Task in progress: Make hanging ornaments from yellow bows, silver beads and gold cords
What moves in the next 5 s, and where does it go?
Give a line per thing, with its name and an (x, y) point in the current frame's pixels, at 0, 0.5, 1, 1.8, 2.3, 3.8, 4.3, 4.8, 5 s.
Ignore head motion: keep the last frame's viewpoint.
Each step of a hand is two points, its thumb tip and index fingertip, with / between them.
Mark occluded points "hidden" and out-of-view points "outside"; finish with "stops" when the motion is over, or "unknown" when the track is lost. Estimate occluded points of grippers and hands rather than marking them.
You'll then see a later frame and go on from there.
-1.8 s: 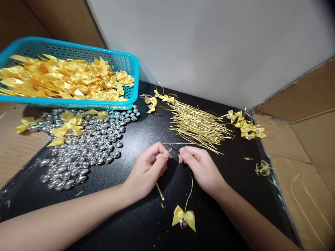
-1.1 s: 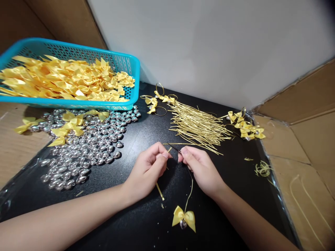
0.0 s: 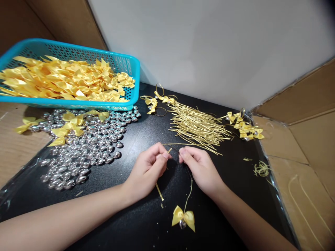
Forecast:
gold cord: (158, 188) (157, 184) (157, 145) (223, 208) (203, 227) (184, 188) (187, 189) (189, 202) (188, 202)
pink thread snips: (180, 153) (201, 127) (206, 131) (217, 140) stops
left hand: (170, 152)/(168, 162) (168, 151)/(166, 159) (155, 152)/(168, 162) (175, 204)/(190, 194) (185, 219)/(193, 202) (172, 190)/(169, 187) (180, 196)/(173, 192) (183, 206)/(172, 202) (182, 206)/(177, 198)
right hand: (180, 148)/(183, 164) (203, 129)/(202, 127) (198, 144)/(188, 151) (233, 194)/(227, 182) (221, 229)/(222, 217) (205, 194)/(196, 194) (196, 199)/(200, 197) (200, 214)/(205, 205) (194, 215)/(202, 207)

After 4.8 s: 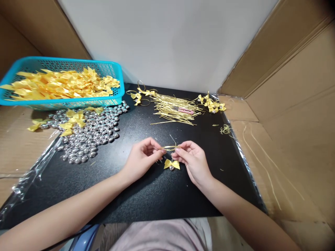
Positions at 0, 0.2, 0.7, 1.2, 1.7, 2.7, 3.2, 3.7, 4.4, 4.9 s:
yellow bow with silver bead: (172, 165) (172, 165) (172, 165) (172, 165) (172, 165) (172, 164) (174, 162) (180, 163) (173, 148) (172, 149)
gold cord: (170, 148) (169, 149) (169, 151) (169, 154) (169, 156) (165, 155) (167, 156) (181, 152) (179, 154) (175, 158)
left hand: (166, 151)/(160, 152) (166, 152)/(163, 151) (165, 153)/(165, 153) (166, 155)/(165, 154) (169, 156)/(168, 159) (166, 161)/(166, 158) (169, 164)/(167, 160) (178, 160)/(174, 158) (171, 148)/(165, 153) (173, 152)/(171, 151)
right hand: (175, 148)/(181, 149) (172, 151)/(179, 151) (172, 152)/(179, 153) (171, 153)/(179, 154) (172, 153)/(179, 155) (171, 154)/(180, 156) (171, 153)/(181, 153) (179, 145)/(188, 149) (179, 147)/(187, 151) (177, 149)/(182, 152)

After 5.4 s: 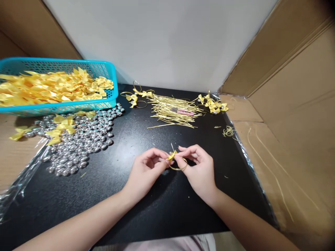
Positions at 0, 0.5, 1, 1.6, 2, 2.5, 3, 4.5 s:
gold cord: (179, 169) (180, 169) (180, 168) (179, 160) (179, 155) (177, 157) (175, 164) (176, 162)
left hand: (173, 161)/(168, 162) (177, 164)/(171, 159) (174, 161)/(171, 161) (168, 158)/(166, 160) (167, 163)/(169, 166) (167, 164)/(170, 167) (168, 167)/(173, 170) (167, 166)/(169, 168)
right hand: (176, 156)/(181, 158) (175, 158)/(182, 161) (175, 158)/(181, 162) (171, 176)/(175, 179) (173, 157)/(173, 162) (172, 156)/(173, 163) (171, 158)/(170, 166) (174, 158)/(171, 166)

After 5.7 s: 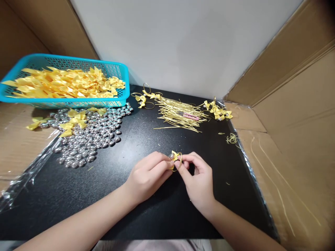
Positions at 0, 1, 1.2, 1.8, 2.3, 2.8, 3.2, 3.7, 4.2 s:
yellow bow with silver bead: (174, 158) (171, 156) (167, 151) (166, 149) (166, 148) (171, 152) stops
gold cord: (180, 158) (177, 153) (172, 147) (164, 140) (157, 142) (161, 150) stops
left hand: (172, 166)/(173, 169) (169, 160)/(168, 163) (169, 156)/(163, 159) (166, 151)/(162, 153) (166, 151)/(161, 151) (171, 154)/(167, 158) stops
right hand: (177, 161)/(177, 164) (179, 162)/(180, 171) (177, 169)/(179, 177) (173, 172)/(178, 176) (180, 158)/(181, 158) (173, 165)/(173, 165) stops

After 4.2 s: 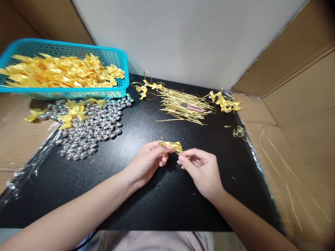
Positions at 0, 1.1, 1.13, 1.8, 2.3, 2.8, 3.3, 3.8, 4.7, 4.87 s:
yellow bow with silver bead: (175, 147) (174, 149) (174, 149) (178, 156) (177, 155) (175, 155) (177, 156) (178, 157) (178, 152) (177, 152)
gold cord: (164, 143) (157, 148) (158, 148) (152, 158) (151, 159) (150, 157) (150, 158) (151, 159) (158, 148) (159, 145)
left hand: (175, 149)/(168, 152) (176, 151)/(168, 156) (176, 151)/(168, 156) (178, 155)/(169, 161) (176, 156)/(168, 161) (175, 157)/(164, 155) (175, 159)/(165, 157) (177, 158)/(167, 156) (179, 155)/(169, 153) (179, 153)/(169, 152)
right hand: (179, 159)/(178, 159) (177, 158)/(178, 160) (178, 159)/(178, 160) (182, 160)/(181, 167) (183, 161)/(182, 166) (183, 161)/(181, 166) (185, 161)/(182, 167) (185, 161)/(183, 167) (176, 163)/(179, 160) (177, 160)/(178, 160)

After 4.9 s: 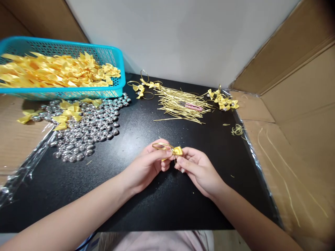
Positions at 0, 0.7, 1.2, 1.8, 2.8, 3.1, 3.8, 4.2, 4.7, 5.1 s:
yellow bow with silver bead: (175, 151) (175, 153) (170, 150) (175, 153) (173, 153) (177, 156) (178, 159) (178, 157) (174, 152) (171, 149)
gold cord: (157, 145) (164, 152) (171, 153) (178, 151) (178, 148) (177, 149) (176, 148) (174, 153) (166, 149) (162, 146)
left hand: (177, 152)/(167, 152) (178, 155)/(171, 154) (172, 152)/(167, 153) (173, 157)/(171, 160) (177, 157)/(168, 160) (178, 159)/(169, 158) (178, 160)/(169, 159) (178, 158)/(170, 159) (174, 152)/(166, 154) (172, 150)/(162, 151)
right hand: (175, 160)/(177, 160) (172, 158)/(172, 157) (183, 158)/(181, 158) (180, 154)/(179, 159) (181, 152)/(179, 158) (187, 149)/(186, 155) (185, 150)/(185, 155) (186, 152)/(187, 157) (199, 149)/(199, 153) (201, 149)/(202, 153)

